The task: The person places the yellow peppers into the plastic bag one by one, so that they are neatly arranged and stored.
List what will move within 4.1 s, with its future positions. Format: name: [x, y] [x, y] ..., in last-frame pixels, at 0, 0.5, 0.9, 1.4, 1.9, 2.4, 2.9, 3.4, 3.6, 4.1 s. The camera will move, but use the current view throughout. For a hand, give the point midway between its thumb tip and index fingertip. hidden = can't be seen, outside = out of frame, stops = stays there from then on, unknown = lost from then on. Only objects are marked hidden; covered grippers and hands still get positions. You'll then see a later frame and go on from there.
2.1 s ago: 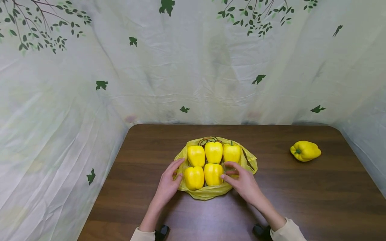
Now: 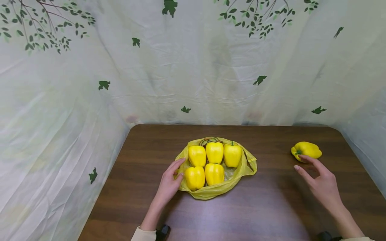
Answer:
yellow bell pepper: [306, 151] [306, 151] [306, 151] [305, 151] [304, 153] [304, 152] [304, 154] [303, 156] [302, 157] [297, 159]
right hand: [292, 162] [298, 155] [299, 151] [298, 151] [297, 151] [296, 150] [299, 149] [301, 151] [301, 152] [297, 153]

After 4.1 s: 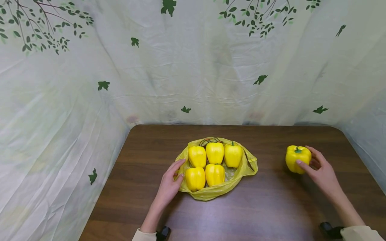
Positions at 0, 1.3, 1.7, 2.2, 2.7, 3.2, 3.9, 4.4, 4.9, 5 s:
yellow bell pepper: [298, 159] [278, 160] [271, 161] [264, 161] [257, 162] [250, 163] [240, 165] [236, 168] stops
right hand: [298, 153] [278, 157] [272, 159] [265, 158] [258, 158] [250, 160] [240, 163] [234, 166] [233, 169] [233, 169]

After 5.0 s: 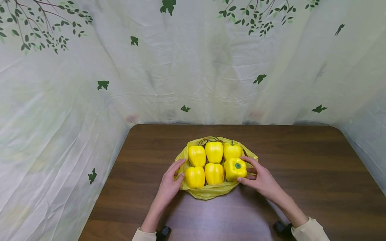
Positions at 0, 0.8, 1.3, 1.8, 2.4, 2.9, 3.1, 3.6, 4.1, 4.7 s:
right hand: [233, 168] [232, 168] [232, 168] [230, 170] [228, 169] [228, 170] [228, 169] [233, 160] [231, 153] [228, 149]

